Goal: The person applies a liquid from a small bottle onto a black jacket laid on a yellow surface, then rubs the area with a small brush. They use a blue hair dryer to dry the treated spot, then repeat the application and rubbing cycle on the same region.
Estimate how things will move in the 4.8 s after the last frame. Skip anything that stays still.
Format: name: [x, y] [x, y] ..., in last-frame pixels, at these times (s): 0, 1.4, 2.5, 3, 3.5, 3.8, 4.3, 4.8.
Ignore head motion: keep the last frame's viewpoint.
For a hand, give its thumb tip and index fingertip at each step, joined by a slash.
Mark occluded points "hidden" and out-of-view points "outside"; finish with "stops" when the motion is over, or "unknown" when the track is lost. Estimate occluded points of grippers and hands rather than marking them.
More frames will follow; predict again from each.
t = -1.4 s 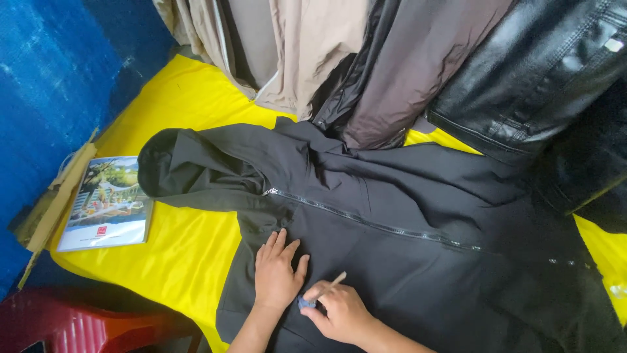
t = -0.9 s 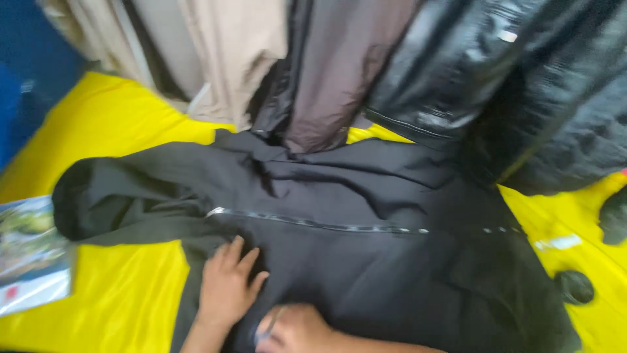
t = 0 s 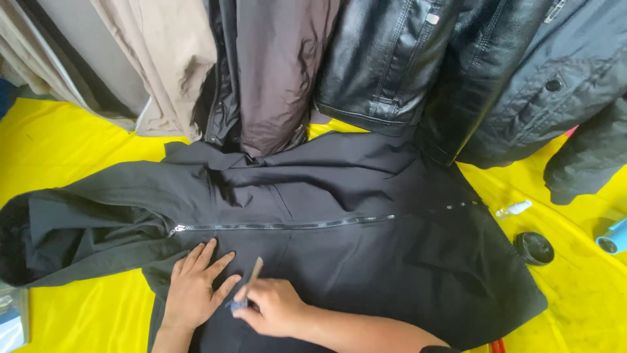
wooden stick brush with blue cloth tip: [249, 283] [241, 350] outside outside [224, 330] [234, 309] [226, 342] [227, 348]
left hand: [237, 278]/[232, 253] [236, 273]/[230, 252] [234, 273]/[227, 252] [232, 273]/[224, 250] [229, 271]/[224, 250] [230, 271]/[225, 250] [227, 272]/[224, 253] [212, 265]/[204, 251]
right hand: [235, 312]/[237, 302] outside outside outside [225, 343]/[224, 336] outside/[221, 352] outside outside

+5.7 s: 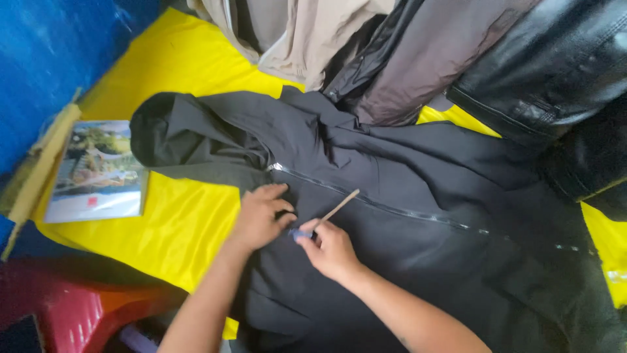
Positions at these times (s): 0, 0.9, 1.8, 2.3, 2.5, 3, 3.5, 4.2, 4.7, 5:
wooden stick brush with blue cloth tip: [326, 216] [298, 261] [303, 286] [294, 286] [294, 284] [297, 256] [282, 250] [290, 234] [303, 191] [268, 279]
left hand: [293, 216]/[289, 212] [269, 196]/[259, 177] [271, 213]/[249, 217] [257, 206]/[238, 204] [255, 206]/[245, 195] [269, 225]/[258, 196] [264, 220]/[256, 196] [262, 216]/[255, 193] [260, 218]/[254, 197] [259, 217]/[254, 197]
right hand: [297, 239]/[302, 230] [272, 295]/[271, 293] [281, 310]/[283, 301] [284, 308]/[284, 297] [284, 308]/[285, 296] [283, 273]/[285, 269] [275, 259]/[277, 257] [273, 252]/[275, 248] [274, 219]/[278, 214] [255, 297]/[262, 291]

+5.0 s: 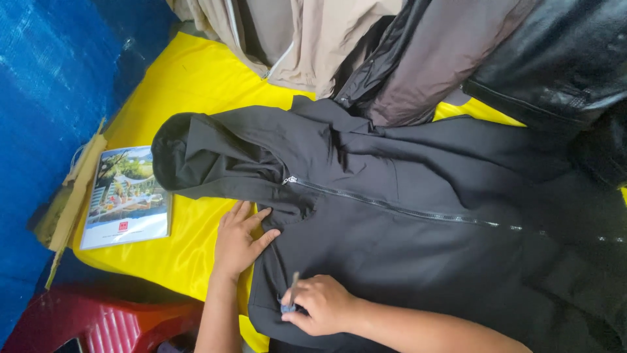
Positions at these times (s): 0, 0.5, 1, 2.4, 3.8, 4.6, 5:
wooden stick brush with blue cloth tip: [292, 293] [295, 249] [325, 292] [320, 239] [292, 227] [269, 283] [285, 213]
left hand: [279, 231]/[272, 212] [274, 223]/[266, 210] [257, 221]/[260, 218] [280, 227]/[276, 214] [270, 230]/[263, 231] stops
right hand: [280, 313]/[287, 305] [281, 275]/[283, 267] [303, 319]/[305, 306] [291, 269]/[290, 259] [275, 254]/[274, 245] [260, 288]/[266, 290] [264, 253]/[265, 243]

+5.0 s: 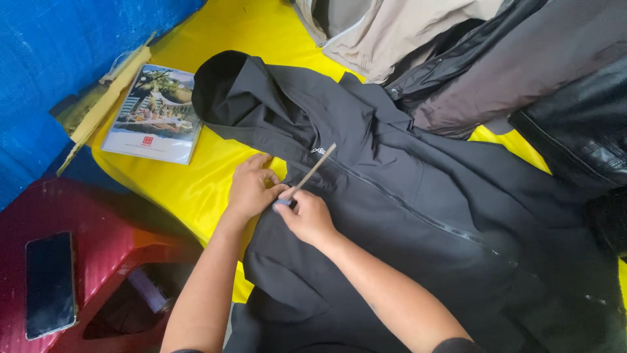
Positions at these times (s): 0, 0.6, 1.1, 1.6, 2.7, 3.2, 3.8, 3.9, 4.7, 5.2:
wooden stick brush with blue cloth tip: [308, 176] [288, 213] [304, 190] [317, 174] [284, 226] [307, 256] [334, 278] [356, 256] [423, 217] [429, 205]
left hand: [285, 188]/[279, 187] [286, 187]/[280, 186] [286, 186]/[280, 187] [285, 185]/[281, 186] [288, 185]/[283, 184] [289, 181]/[286, 184] [286, 186]/[282, 185] [287, 184]/[281, 184] [336, 258]/[319, 223] [329, 252]/[320, 223]
right hand: [278, 205]/[280, 198] [262, 242]/[266, 236] [276, 225]/[279, 216] [288, 205]/[287, 196] [270, 261]/[270, 256] [288, 281]/[290, 277] [306, 302]/[307, 294] [317, 296]/[320, 289] [377, 229]/[382, 222] [386, 221]/[395, 225]

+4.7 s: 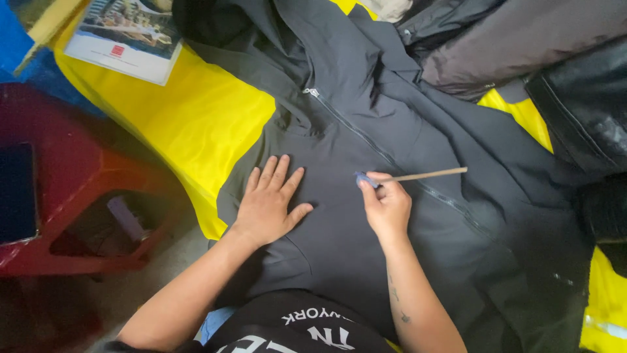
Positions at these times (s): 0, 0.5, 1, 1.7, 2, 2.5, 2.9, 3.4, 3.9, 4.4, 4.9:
wooden stick brush with blue cloth tip: [411, 176] [421, 165] [428, 165] [450, 190] [349, 168] [350, 186] [420, 155] [384, 179] [391, 173] [337, 173] [360, 180]
left hand: [315, 206]/[301, 169] [308, 199]/[303, 169] [305, 197]/[302, 168] [306, 204]/[304, 172] [305, 205]/[302, 172] [306, 203]/[302, 172] [308, 200]/[303, 171] [266, 161]/[268, 143] [277, 133]/[272, 130] [272, 132]/[270, 124] [270, 128]/[269, 124]
right hand: [362, 184]/[368, 177] [373, 176]/[381, 181] [380, 180]/[386, 178] [399, 181]/[404, 180] [319, 192]/[326, 188] [316, 206]/[323, 195] [370, 171]/[384, 166] [342, 198]/[351, 192] [344, 191]/[355, 191] [299, 198]/[308, 191] [313, 195]/[320, 192]

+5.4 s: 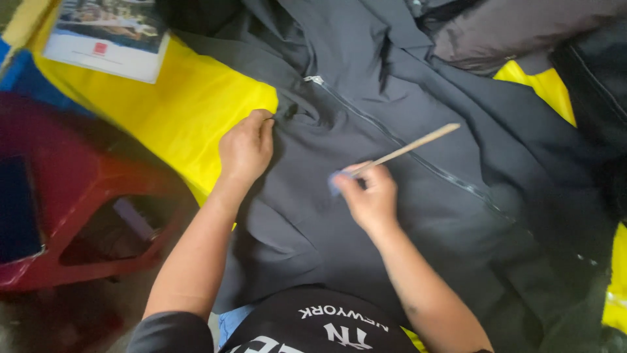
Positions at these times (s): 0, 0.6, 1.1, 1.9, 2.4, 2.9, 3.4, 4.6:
wooden stick brush with blue cloth tip: [395, 154] [396, 157] [448, 150] [410, 184] [415, 171] [411, 180] [412, 175] [407, 145]
left hand: [269, 121]/[269, 118] [269, 121]/[270, 118] [268, 119]/[263, 108] [346, 189]/[348, 157] [349, 190]/[347, 158] [350, 190]/[347, 159] [350, 189]/[347, 158] [318, 152]/[318, 117]
right hand: [336, 177]/[346, 176] [336, 179]/[343, 178] [385, 155]/[392, 155] [361, 194]/[366, 182] [361, 179]/[369, 172] [356, 192]/[366, 192] [356, 192]/[376, 203] [450, 206]/[454, 208]

